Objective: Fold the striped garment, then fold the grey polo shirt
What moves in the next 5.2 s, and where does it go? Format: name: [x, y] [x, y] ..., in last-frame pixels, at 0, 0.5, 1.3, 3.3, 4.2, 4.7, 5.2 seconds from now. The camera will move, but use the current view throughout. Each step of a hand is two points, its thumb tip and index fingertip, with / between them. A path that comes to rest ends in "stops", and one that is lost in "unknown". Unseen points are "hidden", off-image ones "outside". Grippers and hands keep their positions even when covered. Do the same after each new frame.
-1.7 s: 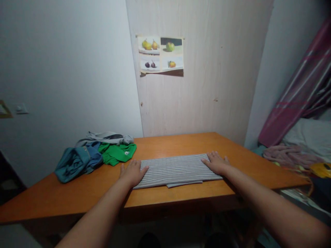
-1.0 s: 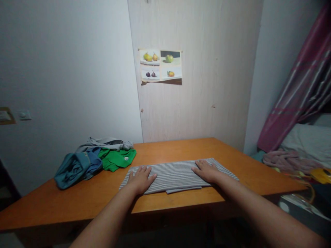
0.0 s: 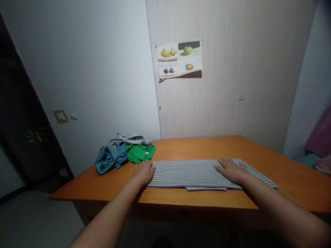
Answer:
left hand: [155, 166]/[154, 167] [171, 166]/[167, 163] [199, 170]/[191, 161] [150, 172]/[146, 174] [157, 169]/[152, 170] [166, 161]/[166, 162] [178, 170]/[179, 170]

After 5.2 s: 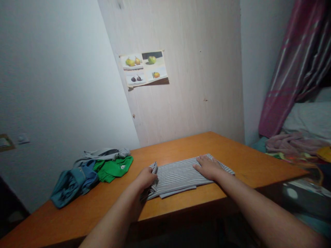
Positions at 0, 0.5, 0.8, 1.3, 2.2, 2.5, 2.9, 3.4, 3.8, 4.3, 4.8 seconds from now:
left hand: [155, 179]/[156, 179] [156, 175]/[156, 177] [165, 176]/[160, 180] [159, 164]/[155, 172] [168, 188]/[162, 185] [159, 185]/[159, 184] [157, 172]/[158, 180] [165, 181]/[163, 176] [172, 177]/[167, 170] stops

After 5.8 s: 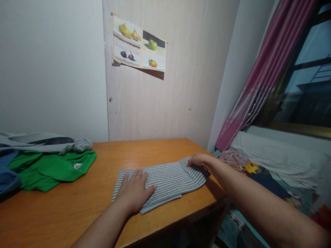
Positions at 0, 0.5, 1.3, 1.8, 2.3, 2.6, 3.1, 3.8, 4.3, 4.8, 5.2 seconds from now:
grey and white striped garment: [165, 183] [160, 185] [156, 185] [153, 186] [153, 186] [153, 186] [153, 186] [156, 185] [155, 185] [144, 193] [143, 190]
right hand: [189, 165]/[190, 165] [174, 173]/[173, 171] [171, 161]/[171, 166] [157, 175]/[160, 167] [156, 176]/[159, 168] [156, 178]/[159, 168] unknown

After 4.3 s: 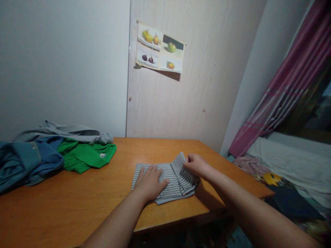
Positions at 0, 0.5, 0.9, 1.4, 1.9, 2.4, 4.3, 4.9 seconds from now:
grey and white striped garment: [170, 179] [160, 185] [159, 182] [161, 182] [161, 182] [164, 182] [151, 183] [153, 182]
left hand: [168, 181]/[163, 172] [158, 179]/[162, 171] [156, 172]/[161, 168] [157, 172]/[156, 164] [155, 171]/[156, 165] [161, 173]/[161, 170] [145, 172]/[149, 163] [141, 166]/[140, 163]
right hand: [185, 165]/[187, 165] [161, 174]/[163, 173] [166, 163]/[165, 167] [162, 159]/[159, 162] [181, 167]/[184, 176] [182, 191]/[180, 192] [156, 176]/[157, 168] [156, 177]/[156, 169]

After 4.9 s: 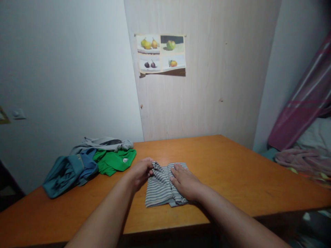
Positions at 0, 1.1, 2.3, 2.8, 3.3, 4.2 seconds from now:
grey and white striped garment: [165, 184] [164, 178] [159, 185] [159, 185] [162, 186] [159, 185]
left hand: [155, 168]/[154, 165] [140, 168]/[136, 171] [142, 176]/[137, 165] [135, 175]/[136, 168] stops
right hand: [170, 179]/[171, 170] [148, 193]/[145, 176] [174, 181]/[173, 173] [171, 174]/[169, 172] [177, 158]/[177, 164] [168, 170]/[171, 163]

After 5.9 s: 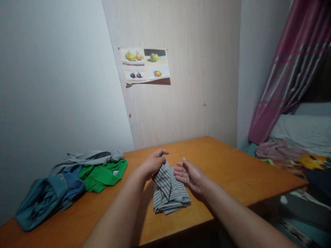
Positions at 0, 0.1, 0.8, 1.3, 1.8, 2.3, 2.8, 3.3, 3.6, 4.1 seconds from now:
grey and white striped garment: [169, 189] [170, 190] [174, 189] [173, 189] [173, 188] [176, 188] [170, 188] [149, 199] [155, 186] [154, 190]
left hand: [165, 162]/[169, 155] [169, 164]/[173, 156] [163, 164]/[161, 167] [162, 174]/[163, 173] [160, 173]/[159, 174] [168, 179]/[166, 180] [164, 168]/[171, 172] [123, 183]/[133, 187] [119, 197]/[119, 196] [116, 212]/[118, 201]
right hand: [184, 159]/[177, 165] [185, 159]/[178, 165] [183, 167]/[180, 169] [183, 177]/[183, 173] [184, 173]/[185, 172] [185, 174]/[186, 175] [167, 170]/[168, 166] [130, 183]/[132, 177] [121, 194]/[122, 191] [125, 203]/[127, 194]

